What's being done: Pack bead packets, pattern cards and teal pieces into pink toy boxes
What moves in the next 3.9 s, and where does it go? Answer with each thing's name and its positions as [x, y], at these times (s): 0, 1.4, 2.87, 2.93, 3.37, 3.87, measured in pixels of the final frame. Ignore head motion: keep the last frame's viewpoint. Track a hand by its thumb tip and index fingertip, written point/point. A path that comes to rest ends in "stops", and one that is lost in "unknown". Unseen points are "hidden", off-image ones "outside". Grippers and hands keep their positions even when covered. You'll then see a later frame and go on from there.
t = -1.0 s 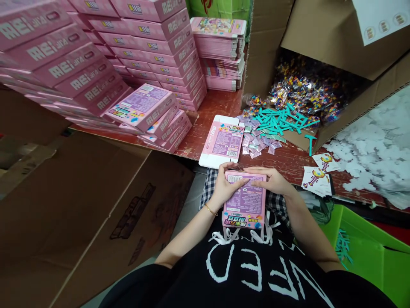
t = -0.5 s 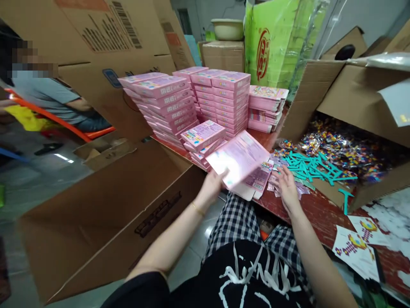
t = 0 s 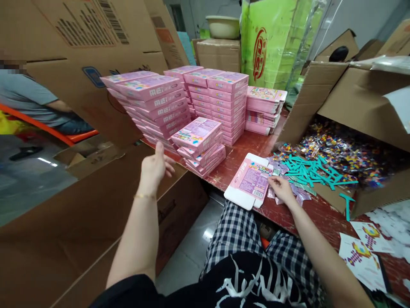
pink toy box: [250, 181] [295, 256] [286, 250] [280, 246] [281, 227] [276, 225]
small lilac sachet: hidden hidden hidden hidden [301, 185] [311, 190]
left hand: [170, 146]/[183, 162] [300, 217]/[288, 212] [280, 235]/[265, 189] [275, 227]/[255, 183] [278, 238]/[273, 220] [276, 234]/[270, 221]
right hand: [267, 177]/[266, 177] [316, 224]/[309, 221] [367, 302]/[341, 296] [354, 288]/[329, 282] [300, 186]/[299, 180] [314, 188]/[311, 188]

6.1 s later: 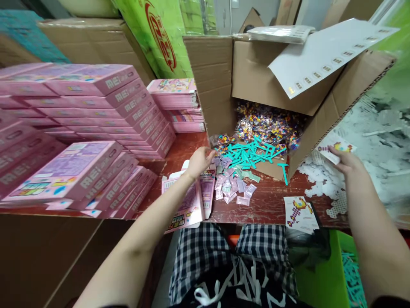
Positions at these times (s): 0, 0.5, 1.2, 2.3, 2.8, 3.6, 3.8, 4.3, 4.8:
teal T-shaped piece: [284, 172] [284, 172] [284, 172] [284, 172] [284, 169] [240, 227] [235, 228] [233, 233] [247, 219]
pattern card with white pegboard: [336, 149] [321, 207] [247, 222] [238, 224] [229, 225] [233, 233] [230, 235] [231, 242] [243, 227]
colorful bead packet: [221, 143] [223, 175] [228, 238] [238, 255] [226, 252] [233, 261] [231, 263] [223, 269] [232, 250]
right hand: [329, 148]/[327, 148] [315, 210]/[309, 201] [244, 225]/[246, 213] [243, 223]/[246, 213] [279, 178]/[277, 173] [236, 224]/[242, 207] [231, 225]/[236, 214] [227, 230]/[229, 210] [245, 213]/[247, 201]

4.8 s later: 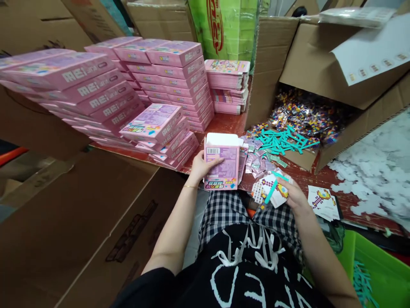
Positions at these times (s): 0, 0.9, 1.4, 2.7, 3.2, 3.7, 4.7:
pink toy box: [222, 164] [253, 218] [255, 203] [258, 226] [236, 164] [148, 112] [148, 112]
pink toy box: [242, 160] [242, 160] [242, 160] [242, 160] [242, 160] [226, 163] [256, 190]
teal T-shaped piece: [274, 187] [272, 198] hidden hidden hidden hidden hidden
left hand: [224, 161]/[215, 154] [254, 202]/[247, 194] [248, 191]/[237, 173] [262, 202]/[248, 187] [226, 184]/[230, 179] [120, 121]/[141, 128] [249, 199]/[249, 192]
right hand: [278, 178]/[277, 172] [270, 195]/[267, 192] [266, 193]/[270, 172] [265, 214]/[254, 193] [262, 151]/[259, 142] [236, 154]/[236, 154] [260, 170]/[278, 150]

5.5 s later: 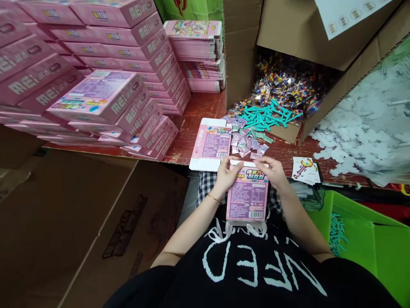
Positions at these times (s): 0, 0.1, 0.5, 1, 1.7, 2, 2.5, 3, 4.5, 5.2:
pink toy box: [247, 193] [248, 194] [247, 197] [259, 187] [243, 177] [228, 166] [209, 150] stops
pattern card with white pegboard: hidden hidden hidden hidden hidden hidden hidden hidden [337, 118] [246, 167]
colorful bead packet: hidden hidden hidden hidden hidden hidden [306, 91] [250, 168] [251, 173] [246, 185]
left hand: [242, 163]/[237, 160] [242, 162]/[239, 159] [248, 173]/[240, 166] [243, 185]/[233, 159] [246, 179]/[236, 164] [230, 157]/[221, 148] [209, 152]/[189, 136] [255, 161]/[258, 163] [252, 164]/[249, 158] [249, 172]/[243, 165]
right hand: [256, 163]/[255, 164] [257, 162]/[255, 161] [256, 178]/[255, 168] [275, 174]/[264, 176] [271, 141]/[267, 139] [265, 120]/[263, 115] [297, 96]/[309, 80] [260, 182]/[253, 170] [349, 108]/[357, 109] [272, 125]/[271, 122]

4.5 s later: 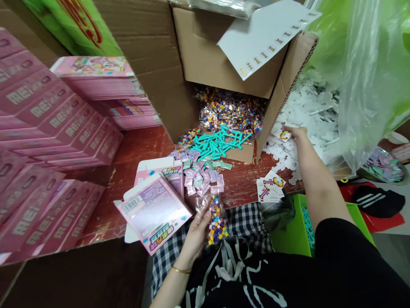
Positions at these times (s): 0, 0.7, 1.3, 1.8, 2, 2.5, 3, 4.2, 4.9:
pink toy box: [154, 212] [154, 212] [154, 212] [154, 212] [154, 212] [164, 209] [194, 265] [197, 266] [201, 260]
teal T-shaped piece: hidden [230, 149] [213, 206] [211, 225] [212, 232] [197, 191] [202, 190] hidden hidden
pattern card with white pegboard: [283, 133] [207, 217] [205, 215] [213, 228] [217, 237] [197, 198] [203, 196] hidden hidden
colorful bead packet: [215, 220] [210, 242] [212, 239] [212, 256] [205, 268] [180, 212] [179, 212] hidden hidden
left hand: [212, 210]/[211, 198] [210, 225]/[204, 212] [209, 220]/[203, 207] [219, 234]/[213, 211] [220, 243]/[214, 222] [146, 208]/[125, 209] [187, 270]/[178, 245] outside/[153, 289] [182, 248]/[169, 235]
right hand: [288, 123]/[294, 123] [228, 153]/[227, 150] [212, 212]/[215, 180] [212, 218]/[219, 191] [204, 235]/[203, 219] [190, 188]/[195, 186] [198, 184]/[201, 170] unknown

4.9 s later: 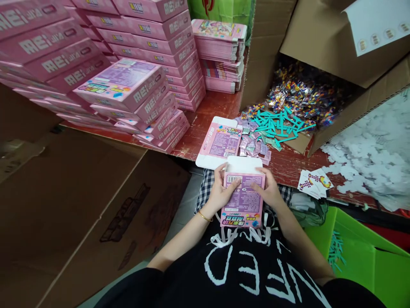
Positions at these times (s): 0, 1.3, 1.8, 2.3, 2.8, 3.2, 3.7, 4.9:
pink toy box: [243, 197] [253, 177] [111, 60] [97, 68] stops
pink toy box: [220, 142] [220, 142] [220, 142] [220, 142] [220, 141] [219, 136] [246, 186] [244, 186]
left hand: [237, 179]/[228, 168] [238, 183]/[231, 171] [83, 75]/[81, 80] unknown
right hand: [255, 181]/[259, 169] [270, 162]/[270, 158] unknown

